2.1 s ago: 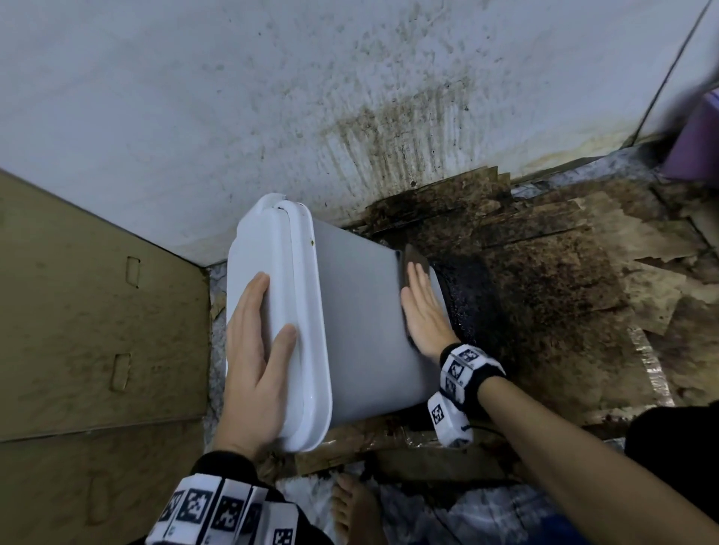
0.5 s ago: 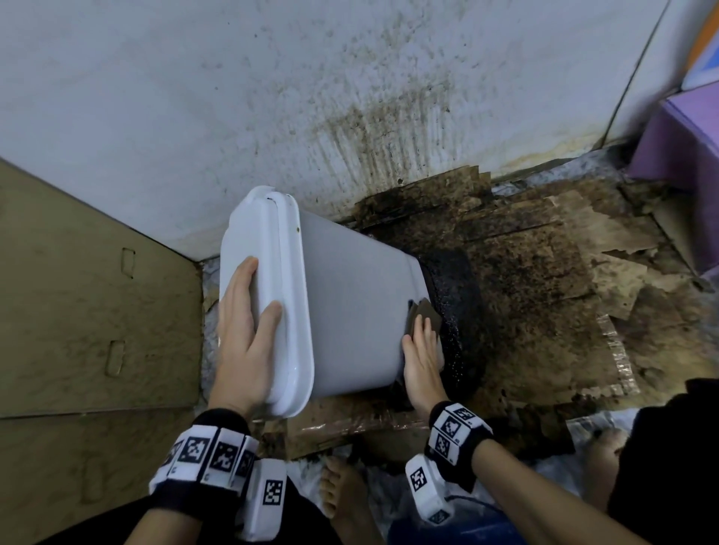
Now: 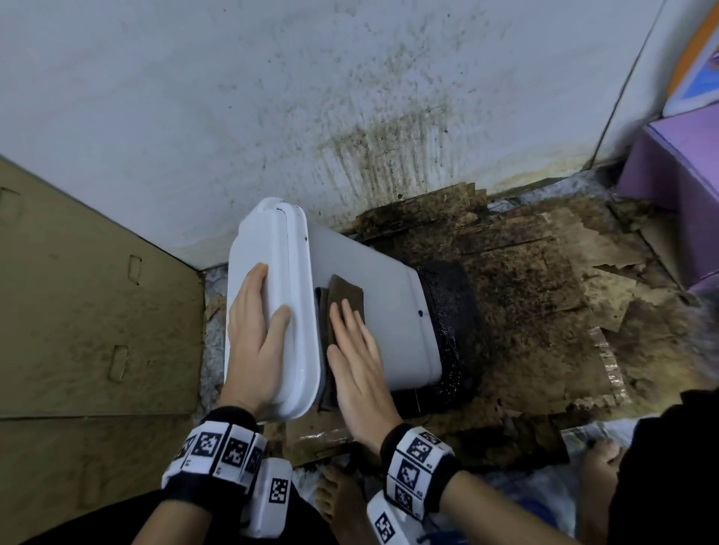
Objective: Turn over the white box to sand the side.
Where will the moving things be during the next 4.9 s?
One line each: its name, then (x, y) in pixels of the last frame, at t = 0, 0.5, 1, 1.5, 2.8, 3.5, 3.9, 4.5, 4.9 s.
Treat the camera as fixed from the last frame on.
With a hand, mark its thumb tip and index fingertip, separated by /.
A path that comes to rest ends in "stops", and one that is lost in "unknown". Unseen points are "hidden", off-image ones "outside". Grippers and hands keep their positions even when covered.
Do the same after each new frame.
white lidded plastic box: (326, 309) (319, 308) (313, 305) (303, 314) (299, 314) (312, 310) (315, 311) (316, 309) (322, 309)
folded dark sandpaper: (342, 315) (342, 299) (309, 273) (294, 220) (303, 241) (315, 294) (357, 291) (407, 320) (343, 310)
left hand: (281, 308)/(262, 268) (283, 305)/(264, 265) (278, 301)/(269, 262) (277, 299)/(270, 261) (278, 302)/(269, 263) (281, 300)/(275, 260) (270, 303)/(263, 266) stops
right hand: (336, 344)/(330, 309) (343, 324)/(340, 293) (309, 304)/(314, 262) (294, 229)/(303, 193) (304, 261)/(308, 220) (312, 319)/(319, 275) (357, 314)/(359, 283) (399, 337)/(409, 312) (340, 344)/(341, 305)

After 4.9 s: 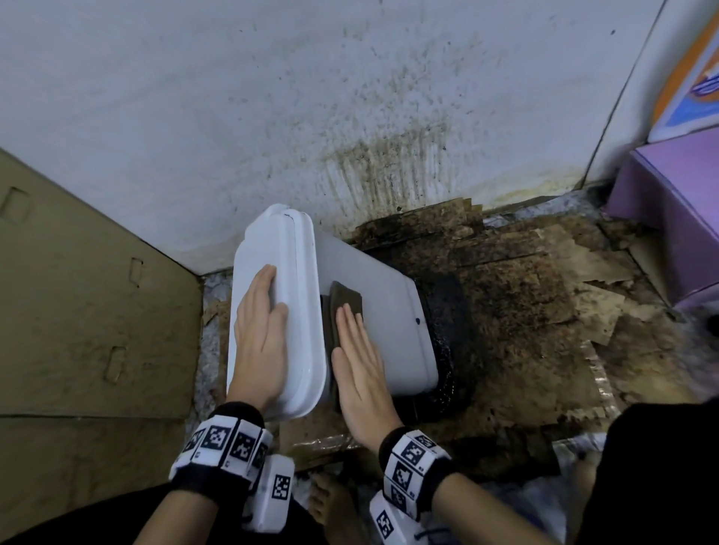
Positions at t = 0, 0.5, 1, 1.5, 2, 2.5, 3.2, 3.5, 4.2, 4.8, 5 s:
white lidded plastic box: (322, 312) (323, 316) (321, 313) (323, 312) (330, 313) (363, 309) (375, 309) (380, 309) (387, 317) (383, 326) (383, 325)
folded dark sandpaper: (343, 315) (403, 329) (374, 316) (350, 305) (348, 280) (411, 289) (438, 293) (443, 300) (441, 312) (455, 216) (457, 217)
left hand: (277, 306)/(270, 268) (269, 310)/(264, 273) (273, 308)/(268, 269) (286, 301)/(278, 264) (315, 293)/(303, 258) (337, 272)/(343, 237) (362, 312)/(332, 317) (363, 316)/(340, 311) (349, 321)/(327, 299) (343, 359)/(313, 373) (343, 361)/(322, 359)
right hand: (339, 347)/(340, 309) (397, 351)/(403, 326) (363, 336)/(372, 308) (350, 335)/(346, 306) (352, 307)/(348, 274) (385, 312)/(420, 263) (402, 317)/(447, 258) (402, 325)/(452, 269) (400, 328)/(466, 291) (422, 228)/(458, 195) (425, 229)/(455, 195)

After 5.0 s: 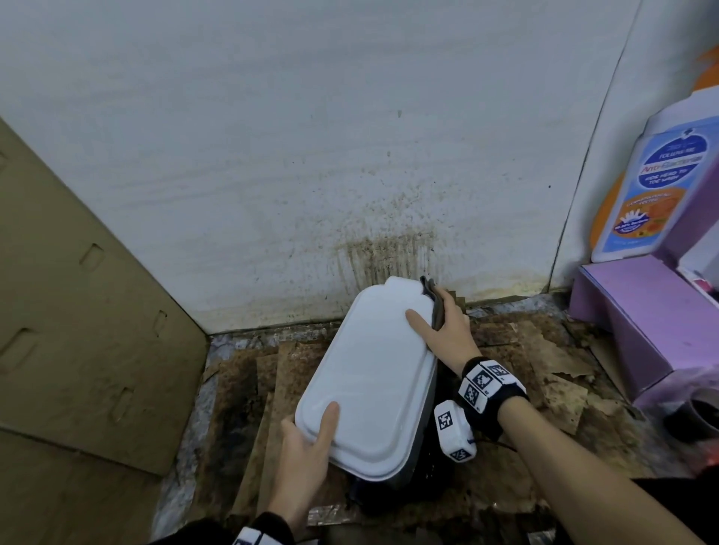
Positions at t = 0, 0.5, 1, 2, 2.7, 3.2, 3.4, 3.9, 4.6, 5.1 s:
white lidded plastic box: (371, 380) (380, 382) (373, 384) (376, 377) (373, 375) (311, 376) (307, 375) (317, 373) (311, 374) (308, 370)
folded dark sandpaper: (434, 301) (471, 338) (468, 362) (480, 339) (473, 334) (387, 327) (381, 328) (339, 317) (332, 325) (323, 328)
left hand: (337, 402)/(317, 407) (313, 369)/(300, 357) (298, 351)/(281, 340) (311, 353)/(293, 352) (314, 342)/(294, 326) (366, 307)/(341, 282) (353, 311)/(315, 283) (315, 320)/(282, 296) (303, 320)/(267, 293) (296, 319)/(273, 298)
right hand: (409, 307)/(434, 286) (435, 335)/(486, 323) (455, 357)/(485, 348) (474, 339)/(481, 330) (479, 342)/(479, 333) (400, 326)/(395, 312) (391, 321)/(381, 312) (342, 337)/(341, 314) (327, 352)/(325, 321) (326, 354)/(325, 322)

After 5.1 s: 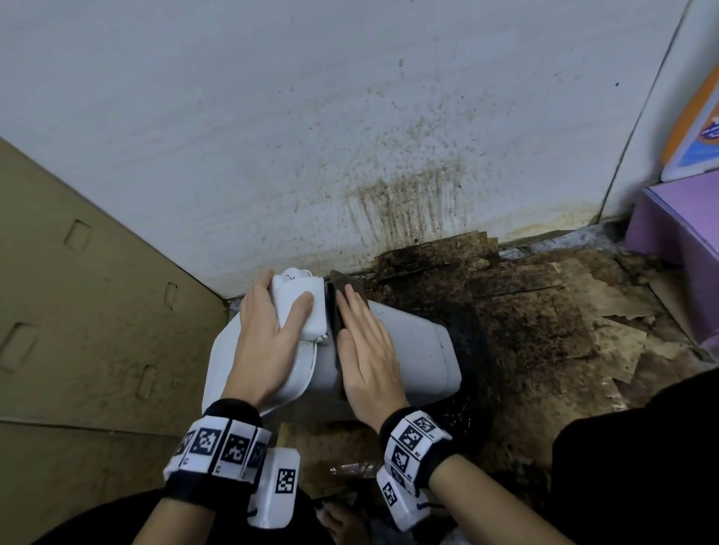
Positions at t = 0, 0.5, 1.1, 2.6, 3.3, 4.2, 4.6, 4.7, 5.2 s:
folded dark sandpaper: (338, 299) (407, 316) (345, 303) (359, 313) (387, 318) (430, 331) (427, 330) (404, 322) (345, 308)
left hand: (304, 295)/(274, 269) (301, 294)/(272, 269) (304, 299)/(274, 270) (290, 297)/(263, 274) (295, 300)/(265, 272) (285, 300)/(260, 273) stops
right hand: (345, 330)/(340, 292) (407, 336)/(406, 308) (351, 330)/(345, 295) (360, 336)/(357, 299) (383, 337)/(383, 304) (431, 345)/(429, 322) (426, 344)/(423, 319) (404, 339)/(403, 311) (347, 338)/(344, 300)

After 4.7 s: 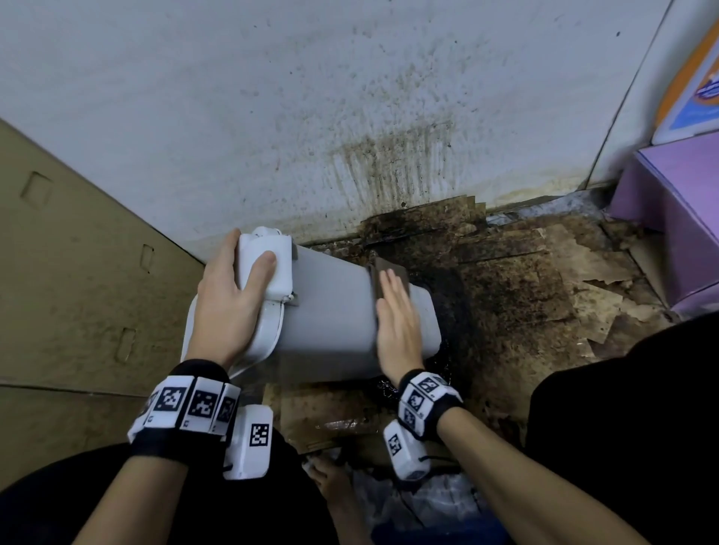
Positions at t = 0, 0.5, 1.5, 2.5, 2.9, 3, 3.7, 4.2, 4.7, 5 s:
folded dark sandpaper: (388, 282) (327, 265) (363, 273) (409, 289) (323, 264) (319, 264) (395, 288) (404, 292) (322, 264) (372, 280)
right hand: (387, 298)/(387, 271) (329, 295)/(326, 257) (357, 293)/(357, 261) (401, 306)/(405, 280) (314, 290)/(312, 251) (308, 291)/(304, 252) (399, 307)/(392, 279) (397, 307)/(399, 279) (320, 291)/(315, 254) (377, 305)/(369, 274)

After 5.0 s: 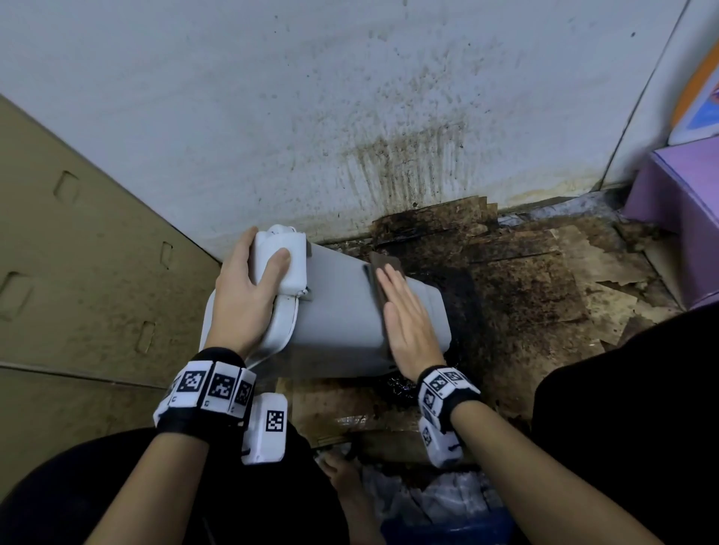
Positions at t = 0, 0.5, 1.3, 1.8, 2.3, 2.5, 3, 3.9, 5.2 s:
folded dark sandpaper: (384, 276) (433, 295) (350, 262) (429, 291) (344, 265) (334, 259) (390, 273) (353, 266) (401, 221)
left hand: (278, 248)/(254, 225) (278, 249)/(254, 225) (276, 248)/(252, 224) (276, 249)/(253, 225) (277, 249)/(253, 224) (279, 247)/(254, 224) (280, 245)/(255, 222) (283, 247)/(257, 221) (351, 229)/(343, 207)
right hand: (389, 301)/(381, 271) (430, 307)/(429, 286) (354, 282)/(347, 250) (426, 295)/(425, 277) (342, 280)/(339, 248) (327, 283)/(325, 248) (388, 295)/(389, 265) (339, 289)/(346, 252) (402, 237)/(405, 211)

